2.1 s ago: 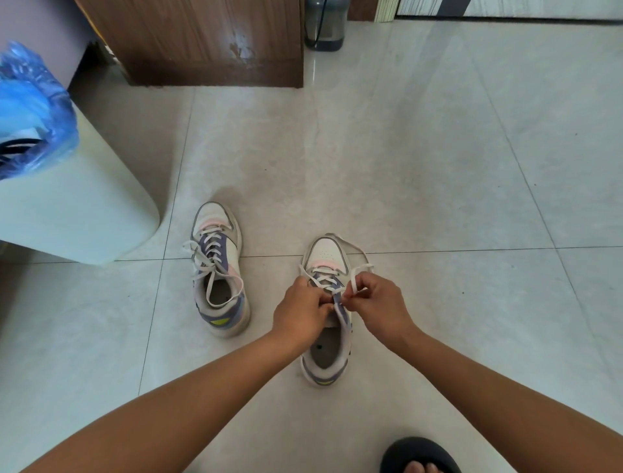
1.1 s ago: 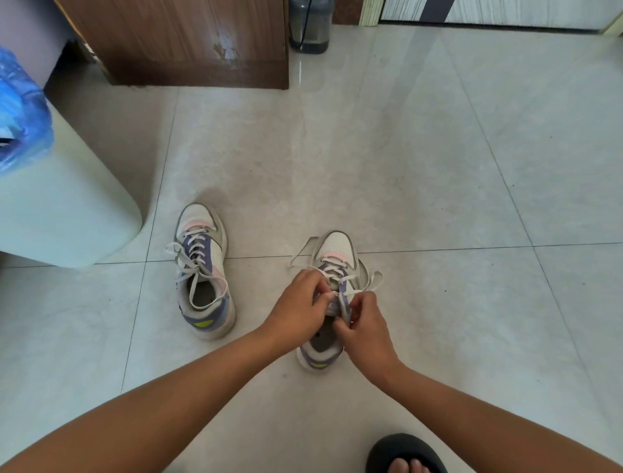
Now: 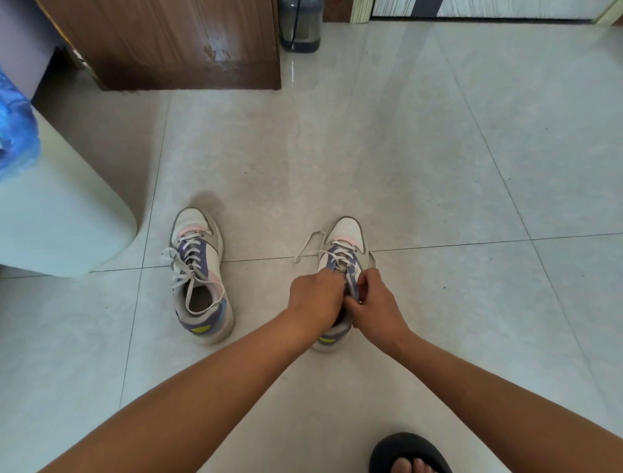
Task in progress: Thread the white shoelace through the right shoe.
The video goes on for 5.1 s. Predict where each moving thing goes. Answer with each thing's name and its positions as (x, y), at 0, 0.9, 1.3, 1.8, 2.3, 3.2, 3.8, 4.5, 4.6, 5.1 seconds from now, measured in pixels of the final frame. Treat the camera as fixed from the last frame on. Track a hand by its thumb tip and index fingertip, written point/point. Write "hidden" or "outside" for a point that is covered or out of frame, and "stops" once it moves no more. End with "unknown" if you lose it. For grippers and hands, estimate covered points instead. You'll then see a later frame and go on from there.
white and purple sneaker: (341, 281) (337, 280) (336, 280) (334, 287) (366, 277) (363, 287) stops
white shoelace: (342, 263) (340, 263) (338, 262) (328, 267) (354, 265) (355, 274) (327, 240) (347, 263) (353, 264) (353, 265)
left hand: (337, 283)/(335, 283) (345, 289)/(335, 294) (334, 287)/(323, 293) (313, 254)/(309, 246) (298, 272)/(280, 277) (358, 269)/(349, 286) (140, 97)/(155, 130) (306, 227)/(310, 224) (334, 259)/(336, 257) (354, 272)/(354, 274)
right hand: (347, 296)/(358, 291) (354, 270)/(349, 271) (340, 279)/(352, 272) (350, 285)/(351, 283) (386, 281)/(389, 284) (358, 277)/(366, 283) (363, 285)/(365, 289) (358, 280)/(358, 280) (360, 280)/(358, 279) (366, 283)/(356, 277)

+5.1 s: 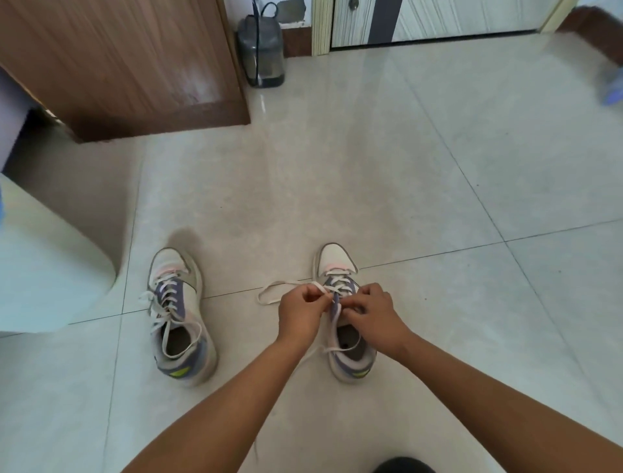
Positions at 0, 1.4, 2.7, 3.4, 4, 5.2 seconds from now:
white and purple sneaker: (344, 312) (288, 293) (286, 296) (281, 298) (288, 293) (296, 298)
white shoelace: (329, 289) (279, 302) (270, 326) (277, 317) (282, 292) (285, 311)
left hand: (331, 295)/(331, 297) (274, 305)/(266, 300) (268, 313)/(267, 319) (278, 324)/(266, 345) (281, 298)/(276, 315) (267, 314)/(276, 333)
right hand: (344, 305)/(334, 300) (324, 440)/(330, 446) (295, 429)/(303, 425) (291, 308)/(297, 323) (292, 317)/(290, 330) (304, 306)/(299, 321)

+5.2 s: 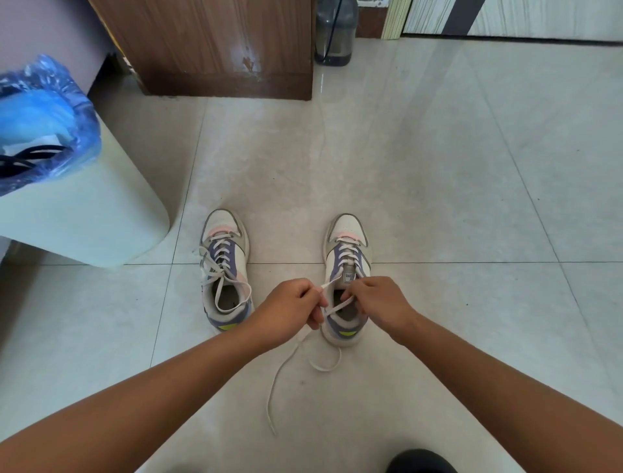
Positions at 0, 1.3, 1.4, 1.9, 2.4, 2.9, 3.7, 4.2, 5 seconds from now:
white and purple sneaker: (346, 278) (342, 284) (342, 284) (342, 284) (335, 283) (317, 281) (307, 282) (311, 284) (323, 284)
white shoelace: (339, 288) (354, 269) (353, 272) (337, 266) (300, 265) (271, 286) (256, 241) (242, 235) (313, 268)
left hand: (320, 288)/(328, 307) (282, 239)/(287, 244) (279, 233)/(276, 240) (207, 212)/(212, 233) (168, 242)/(162, 261) (219, 246)/(223, 265) (230, 213)/(235, 226) (162, 158)/(178, 158) (314, 280)/(310, 287)
right hand: (353, 287)/(348, 301) (483, 248)/(469, 253) (484, 269)/(475, 271) (469, 295)/(473, 300) (328, 267)/(332, 271) (328, 274)/(331, 274) (316, 255)/(321, 254) (315, 254)/(321, 251) (325, 290)/(326, 282)

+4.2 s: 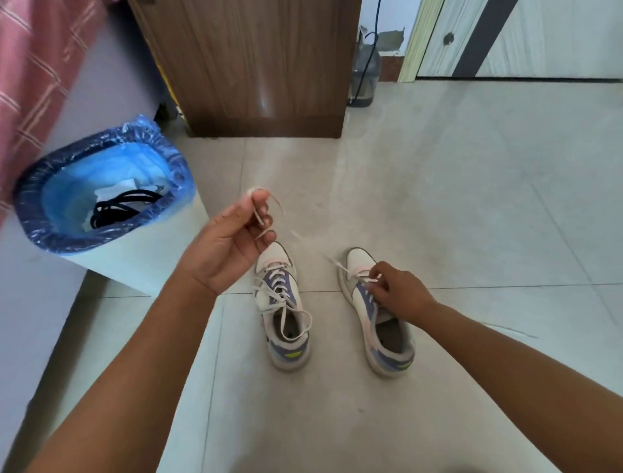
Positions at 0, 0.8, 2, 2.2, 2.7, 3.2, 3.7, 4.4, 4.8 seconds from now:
white and purple sneaker: (376, 312) (384, 311) (379, 309) (384, 309) (388, 311) (385, 312) (384, 315) stops
white shoelace: (349, 271) (375, 297) (394, 323) (394, 323) (384, 303) (381, 304) (379, 306) (382, 302) (383, 307)
left hand: (264, 203)/(278, 203) (370, 307)/(369, 314) (368, 321)/(356, 324) (373, 297)/(359, 301) (367, 298)/(372, 310) (368, 302)/(370, 317) (360, 305)/(366, 311) (369, 332)/(359, 321) (366, 334)/(357, 324)
right hand: (370, 283)/(374, 279) (380, 317)/(379, 309) (486, 416)/(487, 421) (413, 325)/(411, 315) (388, 311)/(389, 303) (376, 323)/(379, 318) (373, 314)/(373, 315) (380, 319)/(380, 325) (400, 309)/(386, 292)

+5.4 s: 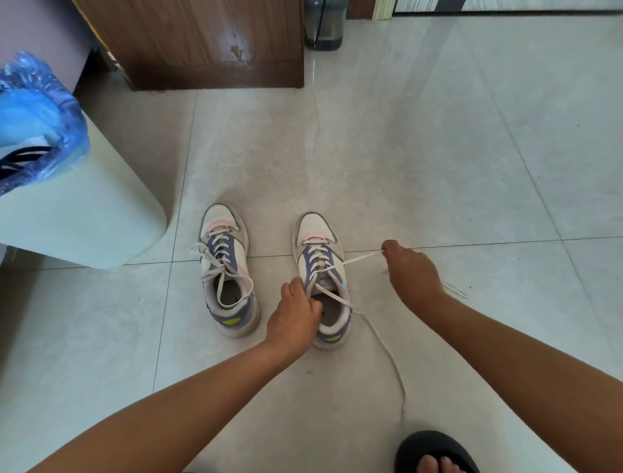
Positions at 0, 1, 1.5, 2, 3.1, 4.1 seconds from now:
white and purple sneaker: (322, 279) (318, 282) (318, 281) (318, 282) (324, 270) (331, 294)
white shoelace: (336, 266) (349, 282) (332, 272) (326, 274) (334, 300) (334, 300)
left hand: (311, 296)/(305, 287) (316, 289)/(303, 275) (324, 276)/(320, 270) (326, 278)/(322, 273) (346, 436)/(358, 440) (322, 259)/(321, 261)
right hand: (402, 259)/(396, 256) (439, 293)/(440, 292) (338, 271)/(344, 258) (330, 276)/(334, 265) (339, 268)/(351, 261) (334, 260)/(335, 260)

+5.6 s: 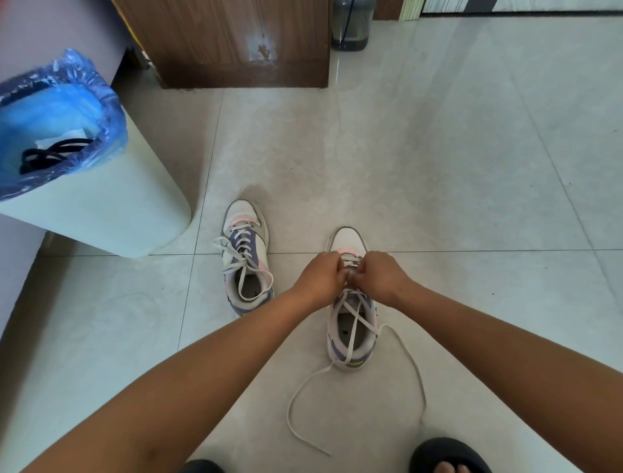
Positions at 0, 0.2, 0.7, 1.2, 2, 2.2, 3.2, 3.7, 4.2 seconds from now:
left hand: (344, 266)/(339, 270) (347, 268)/(340, 272) (347, 270)/(341, 271) (346, 281)/(341, 290) (347, 290)/(339, 289) (342, 290)/(340, 299) (331, 284)/(332, 293) (346, 275)/(336, 281) (347, 283)/(345, 289)
right hand: (354, 274)/(363, 282) (358, 273)/(360, 282) (357, 276)/(369, 287) (365, 283)/(366, 292) (355, 292)/(358, 295) (356, 293)/(361, 301) (365, 291)/(368, 297) (353, 276)/(365, 286) (357, 287)/(357, 289)

